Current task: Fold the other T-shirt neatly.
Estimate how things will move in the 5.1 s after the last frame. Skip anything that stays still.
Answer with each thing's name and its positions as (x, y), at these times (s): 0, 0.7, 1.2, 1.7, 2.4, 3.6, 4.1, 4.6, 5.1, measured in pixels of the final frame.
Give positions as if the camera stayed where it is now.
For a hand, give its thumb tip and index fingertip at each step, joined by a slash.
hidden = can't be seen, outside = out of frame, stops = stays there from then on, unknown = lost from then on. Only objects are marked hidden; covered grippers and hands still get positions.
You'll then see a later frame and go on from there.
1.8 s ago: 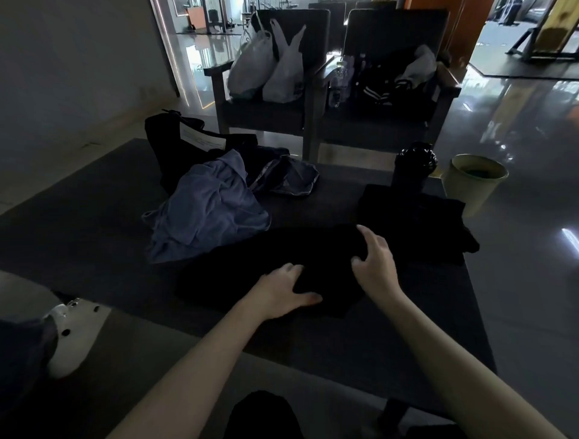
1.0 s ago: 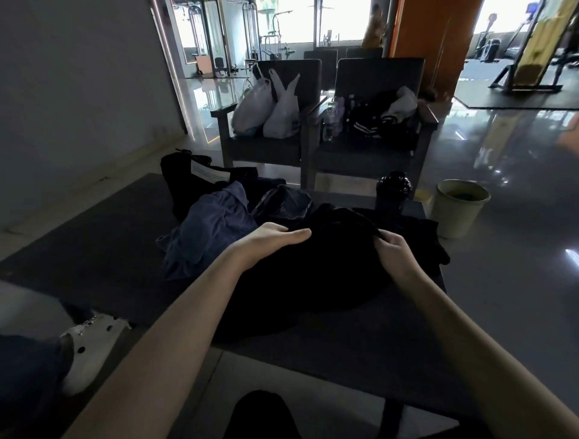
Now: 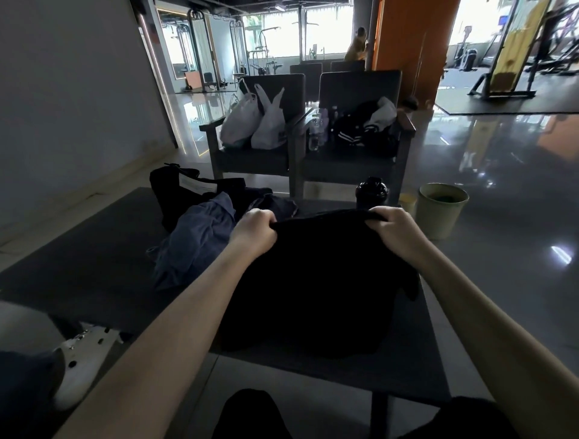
black SPORTS T-shirt with striped sleeves: (317, 281) (330, 283) (340, 279) (334, 268) (357, 275) (353, 290) (357, 276) (333, 282) (326, 286)
left hand: (267, 229)/(276, 227) (315, 210)/(315, 220) (287, 215)/(292, 217) (333, 192)/(328, 196) (317, 262)/(315, 265) (333, 238)/(332, 239) (320, 240)/(315, 252) (267, 240)/(270, 241) (255, 218)/(257, 224)
right hand: (364, 220)/(356, 221) (348, 253)/(342, 223) (366, 213)/(367, 223) (346, 231)/(346, 198) (387, 204)/(380, 206) (349, 238)/(352, 237) (404, 191)/(399, 199) (416, 206)/(412, 219) (430, 216)/(424, 231)

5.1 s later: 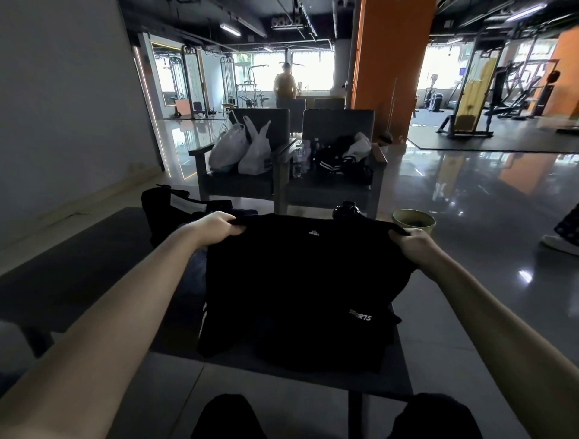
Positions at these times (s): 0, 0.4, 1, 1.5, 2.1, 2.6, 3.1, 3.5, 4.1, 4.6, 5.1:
black SPORTS T-shirt with striped sleeves: (303, 290) (316, 312) (311, 307) (301, 282) (310, 296) (310, 300) (314, 304) (314, 304) (313, 298) (311, 302) (315, 312)
left hand: (243, 231)/(245, 235) (248, 225)/(239, 240) (230, 228)/(238, 224) (240, 220)/(243, 223) (280, 265)/(275, 258) (273, 291)/(266, 286) (272, 329)/(255, 338) (278, 337)/(272, 347) (291, 333)/(280, 309) (253, 348)/(259, 341) (250, 357)/(251, 335)
right hand: (388, 231)/(384, 243) (399, 252)/(399, 261) (384, 238)/(382, 245) (373, 216)/(374, 223) (352, 246)/(357, 241) (346, 306)/(357, 292) (350, 346)/(375, 344) (370, 346)/(367, 334) (352, 310)/(371, 302) (370, 344)/(369, 340) (383, 331)/(386, 337)

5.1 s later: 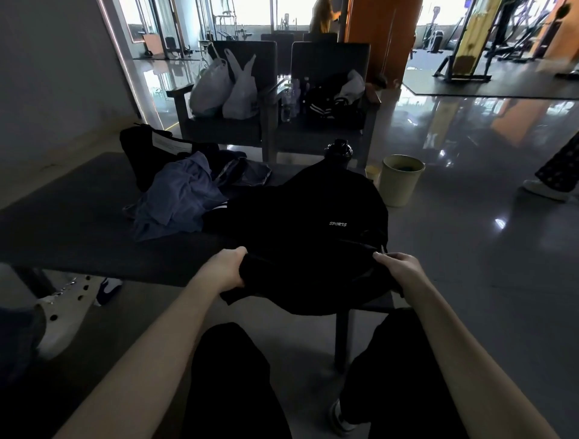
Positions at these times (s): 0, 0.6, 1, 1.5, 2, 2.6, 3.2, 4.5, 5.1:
black SPORTS T-shirt with striped sleeves: (308, 240) (307, 243) (300, 241) (301, 238) (301, 239) (301, 237) (296, 243) (300, 258) (300, 256)
left hand: (246, 281)/(246, 263) (213, 272)/(218, 268) (218, 230)/(214, 227) (234, 246)/(219, 234) (222, 213)/(220, 219) (227, 258)/(217, 264) (194, 258)/(192, 264) (223, 238)/(217, 239) (225, 230)/(210, 224)
right hand: (372, 253)/(374, 259) (424, 255)/(415, 247) (408, 240)/(403, 233) (377, 256)/(383, 242) (391, 238)/(392, 241) (377, 263)/(379, 263) (390, 259)/(391, 270) (388, 259)/(391, 260) (386, 240)/(392, 232)

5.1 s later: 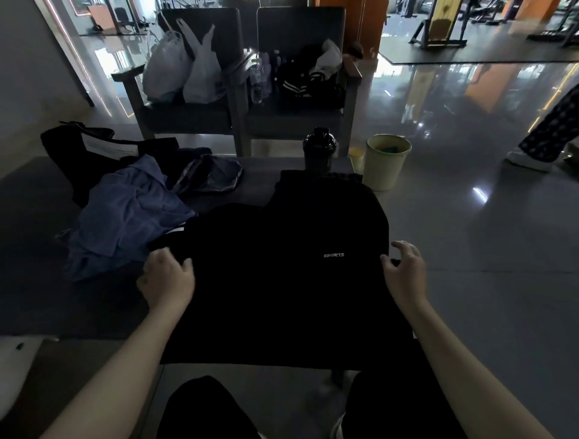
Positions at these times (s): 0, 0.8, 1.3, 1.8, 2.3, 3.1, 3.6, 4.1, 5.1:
black SPORTS T-shirt with striped sleeves: (282, 285) (280, 277) (287, 273) (291, 272) (296, 267) (294, 270) (292, 279) (292, 277) (289, 259)
left hand: (186, 260)/(166, 253) (270, 262)/(260, 240) (346, 199)/(343, 184) (353, 201)/(367, 176) (337, 189)/(352, 192) (330, 179)/(340, 177) (347, 192)/(329, 177) (340, 176)/(346, 175) (283, 175)/(287, 173)
right hand: (385, 256)/(391, 244) (374, 252)/(380, 240) (374, 223)/(380, 206) (385, 221)/(390, 219) (375, 228)/(368, 222) (399, 205)/(409, 214) (345, 244)/(341, 240) (370, 250)/(369, 242) (312, 185)/(315, 176)

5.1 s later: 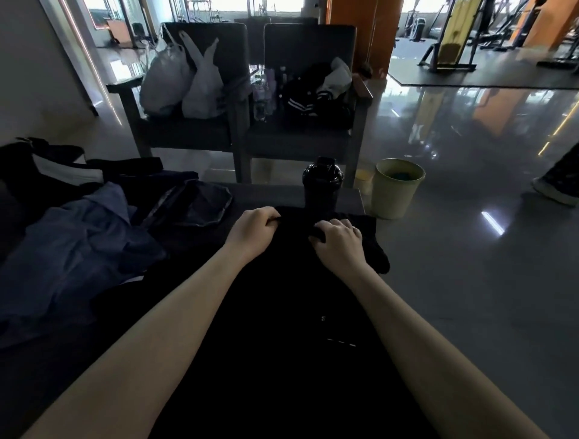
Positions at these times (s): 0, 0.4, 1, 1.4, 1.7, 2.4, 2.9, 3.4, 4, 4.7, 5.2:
black SPORTS T-shirt with striped sleeves: (276, 330) (272, 337) (251, 336) (235, 332) (232, 336) (227, 342) (227, 355) (241, 361) (255, 358) (255, 366) (250, 393)
left hand: (275, 218)/(280, 215) (248, 250)/(250, 250) (221, 224)/(219, 238) (210, 226)/(215, 225) (193, 257)/(190, 251) (111, 267)/(84, 270) (98, 303)/(87, 301) (167, 329)/(175, 314) (166, 343)/(166, 308) (167, 363)/(167, 326) outside/(195, 401)
right hand: (311, 233)/(315, 220) (333, 219)/(337, 223) (333, 228)/(338, 235) (218, 220)/(222, 211) (236, 201)/(236, 204) (146, 250)/(139, 215) (163, 252)/(164, 257) (178, 261)/(165, 246) (176, 292)/(180, 268) (206, 366)/(212, 332) outside/(275, 418)

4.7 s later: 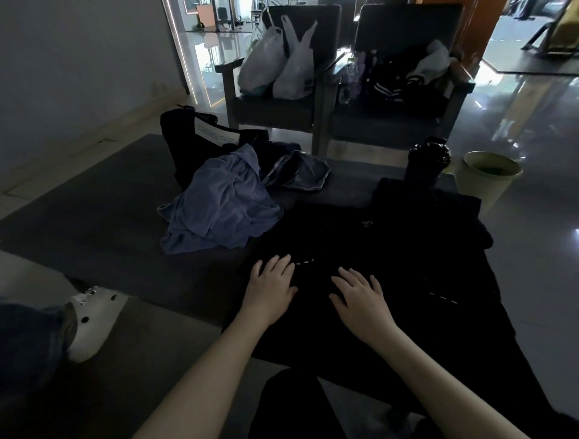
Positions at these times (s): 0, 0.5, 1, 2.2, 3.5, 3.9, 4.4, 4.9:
black SPORTS T-shirt with striped sleeves: (366, 299) (368, 313) (373, 308) (367, 295) (365, 327) (360, 295) (359, 287) (363, 288)
left hand: (296, 283)/(294, 258) (315, 382)/(320, 312) (324, 343)/(318, 309) (255, 323)/(274, 309) (258, 280)/(255, 280) (263, 225)/(261, 222) (275, 211)/(272, 208) (329, 264)/(320, 243)
right hand: (330, 289)/(331, 268) (375, 399)/(388, 336) (413, 392)/(405, 344) (457, 427)/(445, 381) (521, 331)/(509, 318) (504, 263)/(500, 263) (480, 257)/(480, 255) (408, 283)/(428, 265)

